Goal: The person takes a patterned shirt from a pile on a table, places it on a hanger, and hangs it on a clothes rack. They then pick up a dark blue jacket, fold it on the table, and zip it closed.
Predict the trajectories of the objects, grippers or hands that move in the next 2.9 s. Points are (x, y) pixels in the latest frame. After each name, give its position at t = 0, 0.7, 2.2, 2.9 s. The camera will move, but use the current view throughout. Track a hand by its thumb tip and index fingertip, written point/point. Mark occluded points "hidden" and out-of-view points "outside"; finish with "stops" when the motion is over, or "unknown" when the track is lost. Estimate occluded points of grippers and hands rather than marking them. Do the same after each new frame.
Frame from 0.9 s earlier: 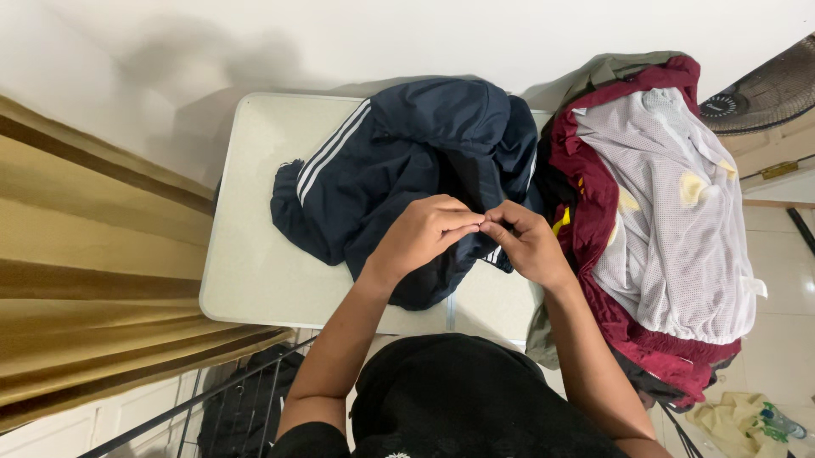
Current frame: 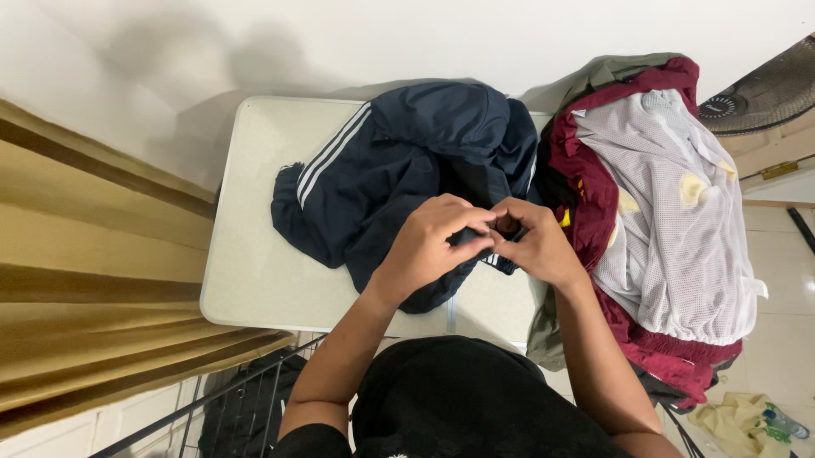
left hand: (488, 244)/(488, 224) (488, 228)/(490, 218) (497, 238)/(498, 226) (463, 208)/(462, 207)
right hand: (489, 237)/(490, 226) (501, 237)/(499, 223) (499, 257)/(515, 234) (485, 244)/(487, 234)

